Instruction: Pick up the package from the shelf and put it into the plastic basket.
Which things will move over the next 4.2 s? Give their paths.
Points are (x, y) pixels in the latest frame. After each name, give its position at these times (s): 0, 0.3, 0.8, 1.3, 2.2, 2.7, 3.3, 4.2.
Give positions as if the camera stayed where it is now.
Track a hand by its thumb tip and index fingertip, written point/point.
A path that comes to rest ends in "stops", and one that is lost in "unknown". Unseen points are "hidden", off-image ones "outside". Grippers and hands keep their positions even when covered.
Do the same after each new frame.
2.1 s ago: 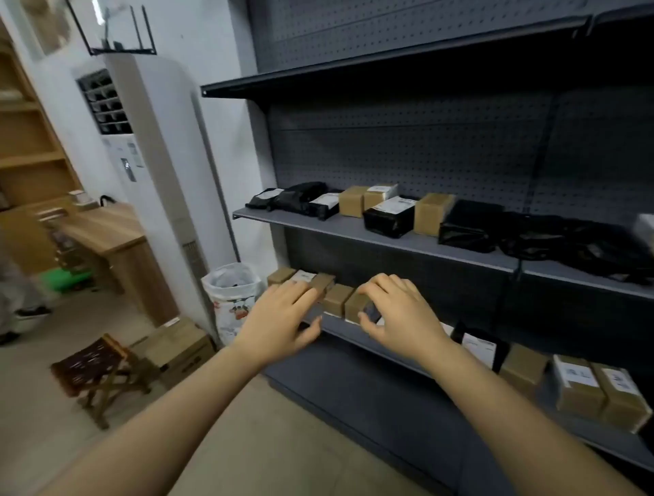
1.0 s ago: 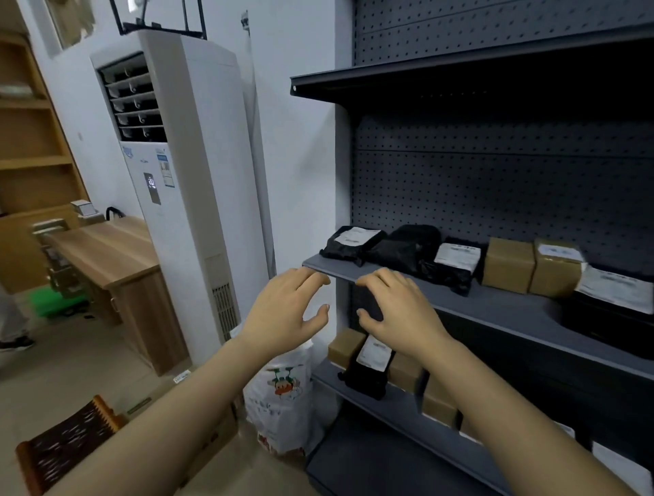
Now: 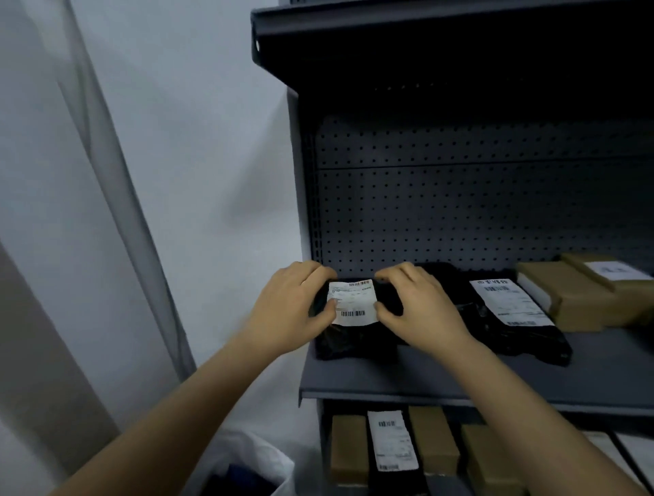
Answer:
black mailer bag with white shipping label: (354, 317) (354, 317) (346, 314) (347, 307) (352, 232) (348, 290) (347, 317) (352, 314)
black wrapped parcel with handwritten label: (450, 288) (450, 288) (450, 288) (450, 288) (450, 288) (450, 288) (450, 288) (439, 303)
left hand: (334, 299)/(332, 279) (335, 297)/(337, 277) (339, 325)/(328, 298) (341, 336)/(324, 298) (334, 287)/(313, 235) (335, 318)/(323, 281) (333, 334)/(330, 303) (428, 316)/(424, 281)
right hand: (375, 303)/(375, 277) (373, 303)/(377, 280) (353, 325)/(368, 302) (354, 329)/(368, 295) (360, 289)/(389, 222) (355, 319)/(371, 269) (357, 335)/(367, 298) (458, 323)/(472, 273)

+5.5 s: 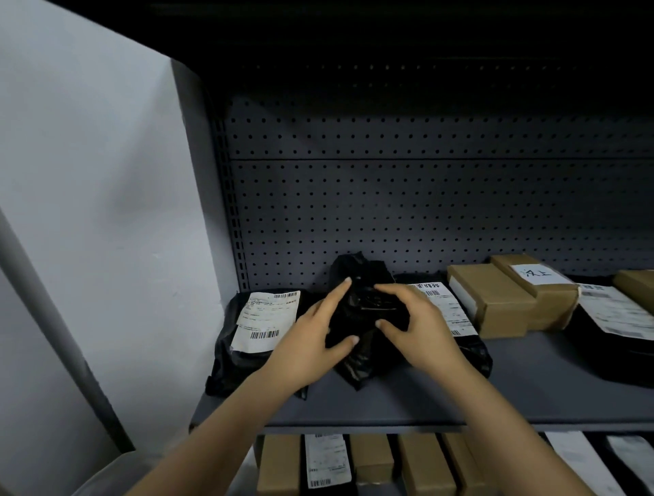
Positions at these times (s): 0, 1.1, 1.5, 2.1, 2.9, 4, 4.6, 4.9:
black wrapped parcel with handwritten label: (363, 317) (356, 307) (354, 308) (365, 261) (355, 284) (366, 251) (356, 245) (343, 252)
left hand: (357, 337)/(350, 278) (347, 325)/(334, 299) (341, 313)/(326, 285) (347, 289)/(335, 247) (316, 282)/(330, 253) (363, 278)/(306, 243) (361, 263)/(312, 237) (321, 256)/(309, 232)
right hand: (378, 321)/(374, 285) (368, 337)/(368, 298) (373, 306)/(376, 285) (373, 301)/(392, 263) (376, 290)/(393, 253) (395, 280)/(395, 270) (384, 292)/(386, 287) (410, 278)/(417, 273)

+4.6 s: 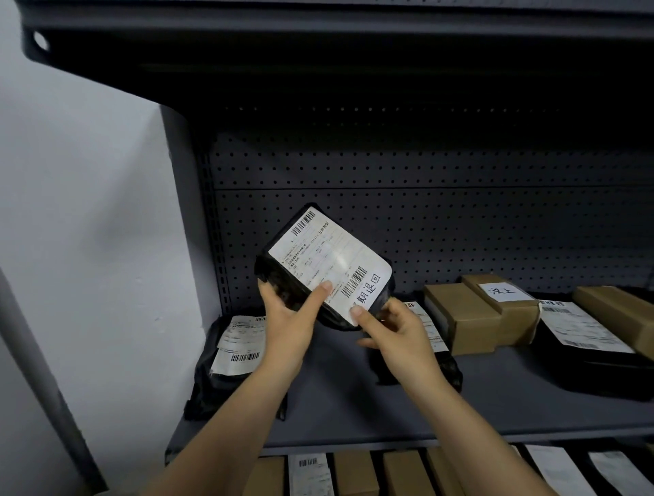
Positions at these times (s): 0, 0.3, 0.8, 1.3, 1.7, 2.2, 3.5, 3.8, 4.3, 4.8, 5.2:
black wrapped parcel with handwritten label: (328, 267) (316, 274) (332, 291) (368, 278) (423, 319) outside hidden hidden hidden hidden outside
left hand: (332, 284)/(288, 260) (297, 278)/(286, 256) (310, 290)/(308, 266) (299, 292)/(295, 278) (344, 329)/(344, 307) outside unknown
right hand: (355, 310)/(358, 306) (377, 297)/(386, 292) (351, 309)/(362, 284) (389, 300)/(402, 275) (446, 353)/(465, 325) outside unknown

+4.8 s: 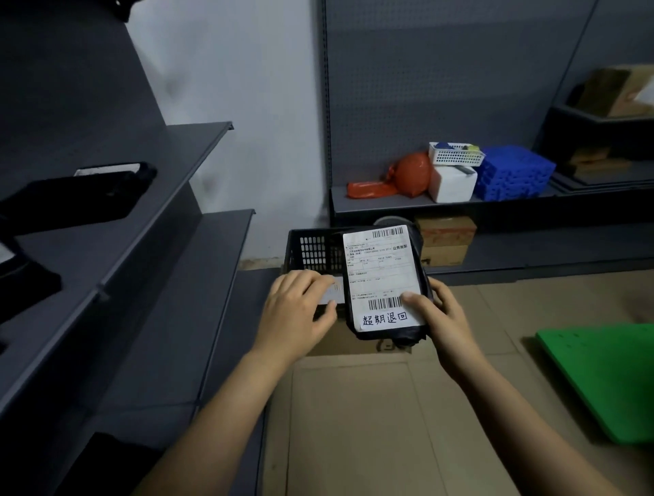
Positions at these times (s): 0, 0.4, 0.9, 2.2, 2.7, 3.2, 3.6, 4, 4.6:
black wrapped parcel with handwritten label: (383, 281) (347, 210) (338, 167) (317, 270) (313, 270) (309, 224) hidden hidden hidden
left hand: (330, 300)/(329, 283) (309, 218)/(310, 207) (320, 170)/(320, 167) (313, 273)/(309, 269) (311, 275)/(306, 270) (299, 226)/(298, 227) (272, 224)/(267, 225) (244, 280)/(231, 279) unknown
right hand: (402, 297)/(410, 280) (360, 215)/(366, 206) (348, 168)/(351, 162) (321, 272)/(326, 270) (321, 273)/(327, 272) (311, 226)/(309, 223) (283, 221)/(276, 219) (246, 264)/(230, 265) outside

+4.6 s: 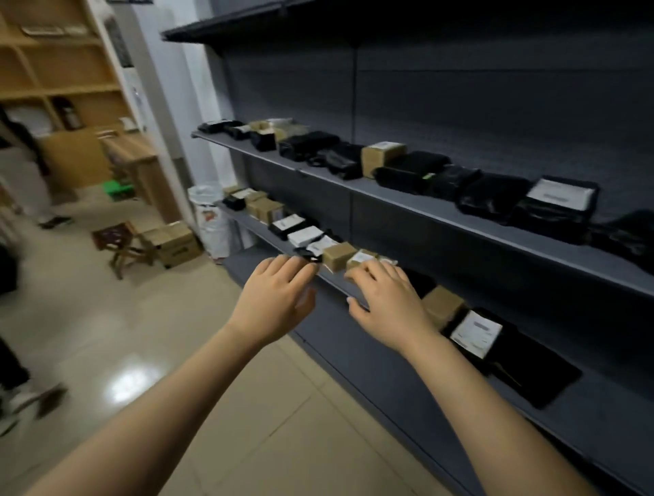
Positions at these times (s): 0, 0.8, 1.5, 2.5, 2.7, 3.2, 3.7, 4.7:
left hand: (307, 290)/(309, 271) (196, 177)/(193, 162) (166, 142)/(165, 134) (215, 117)/(216, 114) (223, 118)/(225, 116) (232, 126)/(240, 122) (225, 124)/(236, 125) (220, 127)/(232, 126)
right hand: (350, 296)/(348, 275) (218, 176)/(214, 163) (185, 144)/(185, 135) (226, 121)/(229, 115) (231, 122)/(236, 116) (236, 127)/(246, 126) (227, 128)/(237, 126) (240, 132)/(248, 125)

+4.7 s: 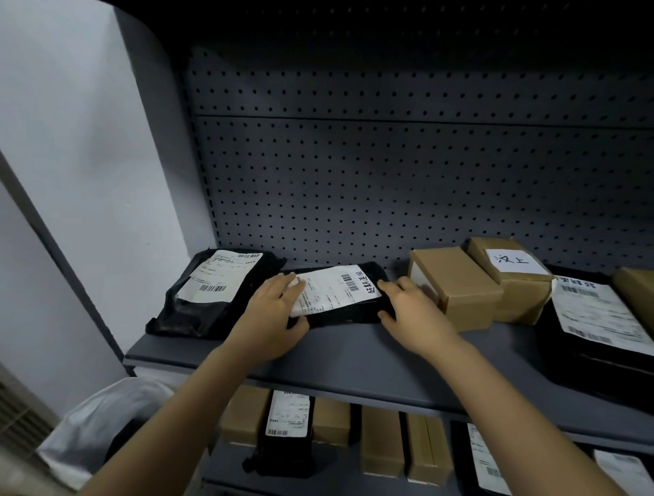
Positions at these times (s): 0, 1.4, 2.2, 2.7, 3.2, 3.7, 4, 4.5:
long black mailer parcel with handwritten label: (332, 292) (357, 286) (390, 197) (411, 216) (449, 237) (638, 326) outside hidden
left hand: (309, 317)/(301, 284) (350, 331)/(345, 277) (359, 306)/(336, 215) (365, 314)/(361, 226) (370, 291)/(371, 260) (485, 338)/(497, 306) outside unknown
right hand: (379, 308)/(380, 276) (378, 325)/(375, 307) (407, 293)/(444, 225) (425, 300)/(456, 234) (467, 319)/(497, 255) (619, 437)/outside unknown

